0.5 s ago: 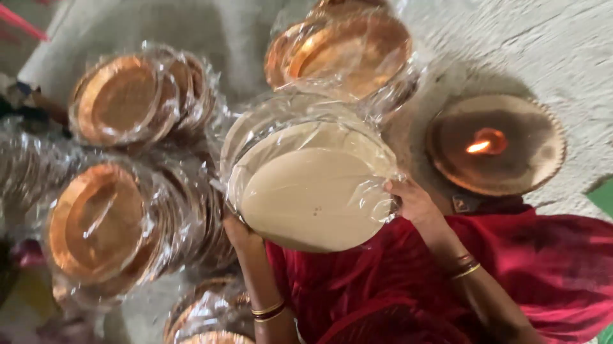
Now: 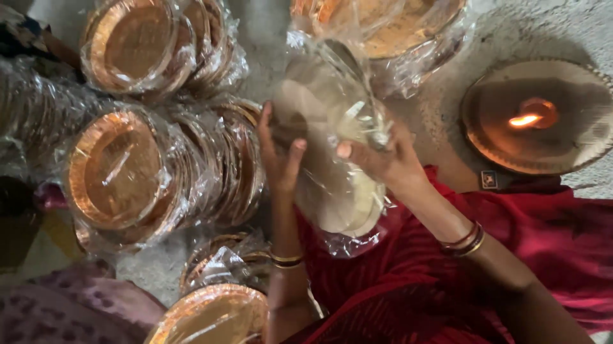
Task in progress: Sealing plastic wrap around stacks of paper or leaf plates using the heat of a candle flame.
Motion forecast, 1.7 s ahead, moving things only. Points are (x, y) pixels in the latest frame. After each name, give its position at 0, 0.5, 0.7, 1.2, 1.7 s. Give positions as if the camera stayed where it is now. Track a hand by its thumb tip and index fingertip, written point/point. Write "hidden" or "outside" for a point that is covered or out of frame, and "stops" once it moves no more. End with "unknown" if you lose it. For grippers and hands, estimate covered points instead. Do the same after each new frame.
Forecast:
plastic-wrapped stack of gold paper plates: (330, 143) (336, 150) (335, 157) (343, 150) (319, 205)
left hand: (301, 143)/(269, 108) (278, 152)/(286, 141) (297, 136)/(269, 133) (288, 119)/(289, 104) (219, 201)/(209, 196)
right hand: (342, 154)/(348, 111) (303, 179)/(302, 164) (321, 198)/(322, 178) (352, 235)/(349, 202) (384, 211)/(374, 152)

